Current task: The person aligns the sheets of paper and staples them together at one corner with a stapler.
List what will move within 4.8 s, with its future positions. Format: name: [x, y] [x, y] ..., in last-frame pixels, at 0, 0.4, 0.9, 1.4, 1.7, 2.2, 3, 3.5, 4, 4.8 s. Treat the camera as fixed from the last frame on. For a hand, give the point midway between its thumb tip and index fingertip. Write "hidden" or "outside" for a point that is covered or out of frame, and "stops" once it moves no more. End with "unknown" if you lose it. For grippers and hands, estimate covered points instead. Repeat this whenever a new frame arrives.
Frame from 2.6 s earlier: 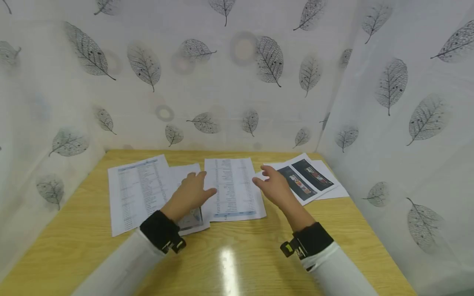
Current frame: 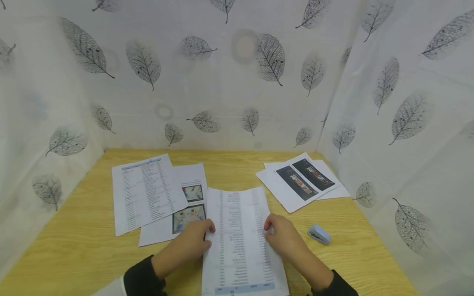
printed list sheet with blue band: [241, 241] [241, 242] [241, 243] [233, 256] stops
printed list sheet with blue band: [146, 192] [146, 192] [146, 192] [146, 192] [146, 192] [146, 194] [152, 194] [152, 190] [173, 175] [228, 194]
left hand: [214, 239] [216, 240] [217, 243] [203, 216] [160, 191] [118, 195] [113, 197] [121, 191] [142, 181] [196, 182]
right hand: [267, 234] [267, 236] [266, 236] [236, 202] [202, 179] [180, 181] [183, 191] [182, 189] [204, 176] [254, 181]

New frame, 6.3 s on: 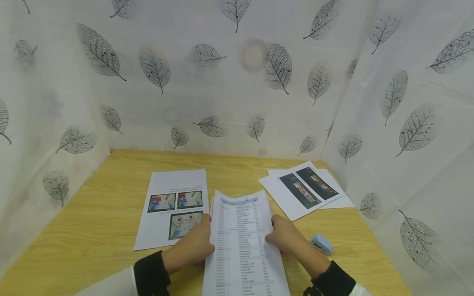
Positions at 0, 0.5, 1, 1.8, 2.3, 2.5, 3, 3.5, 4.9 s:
printed list sheet with blue band: [243, 246] [243, 248] [242, 249] [226, 256] stops
sheet with three photos: [174, 206] [174, 206] [174, 206] [174, 206] [174, 206] [174, 206] [168, 207] [167, 208] [209, 196]
left hand: [211, 234] [213, 231] [215, 232] [187, 208] [144, 192] [141, 194] [143, 197] unknown
right hand: [269, 232] [273, 233] [272, 228] [243, 195] [215, 182] [207, 188] [202, 197] [201, 199] [241, 185]

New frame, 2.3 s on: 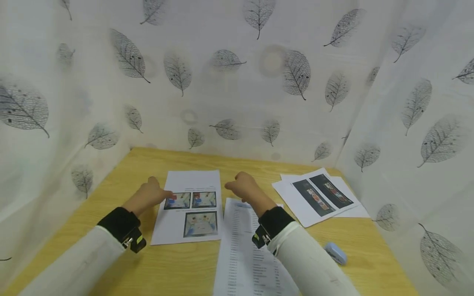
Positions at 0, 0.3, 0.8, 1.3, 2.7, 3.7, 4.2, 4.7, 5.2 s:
sheet with three photos: [190, 205] [190, 205] [189, 205] [188, 205] [230, 196] [257, 239] [256, 244] stops
right hand: [230, 184] [222, 189] [216, 198] [215, 200] [256, 188] [283, 230] [284, 237] [284, 235] [282, 232]

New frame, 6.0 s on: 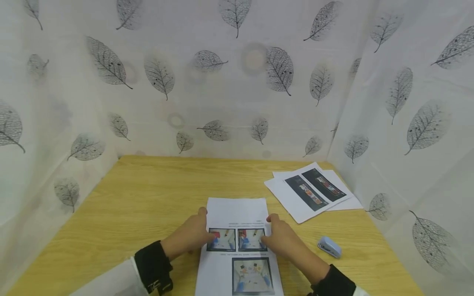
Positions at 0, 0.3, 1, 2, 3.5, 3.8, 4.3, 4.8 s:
sheet with two dark screenshots: [314, 189] [314, 189] [314, 189] [312, 189] [299, 190] [291, 185] [273, 181] [253, 190]
left hand: [210, 226] [210, 224] [251, 172] [278, 181] [274, 182] [266, 179] [249, 178] [227, 189]
right hand: [265, 229] [268, 228] [303, 207] [327, 206] [317, 202] [313, 197] [298, 189] [281, 198]

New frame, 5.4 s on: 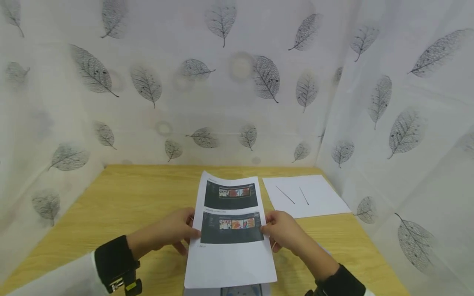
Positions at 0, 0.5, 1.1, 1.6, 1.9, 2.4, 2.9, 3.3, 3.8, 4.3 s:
sheet with two dark screenshots: [231, 226] [228, 246] [227, 252] stops
left hand: [202, 230] [195, 254] [194, 262] [191, 263] [189, 262] [190, 263] [205, 229] [240, 211] [266, 219] [279, 223]
right hand: [261, 230] [258, 251] [261, 257] [261, 256] [260, 255] [260, 254] [271, 238] [295, 213] [331, 207] [325, 209]

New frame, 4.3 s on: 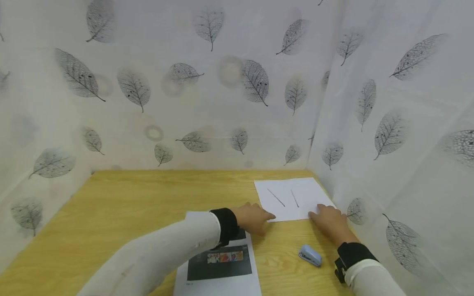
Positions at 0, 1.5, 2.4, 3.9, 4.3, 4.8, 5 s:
white sheet with two drawn lines: [293, 198] [288, 207] [286, 197] [222, 197] [219, 221] [217, 252] [216, 257]
left hand: [270, 227] [268, 230] [261, 217] [199, 184] [190, 204] [187, 236] [187, 241]
right hand: [316, 211] [308, 199] [311, 190] [256, 193] [253, 213] [250, 243] [251, 250]

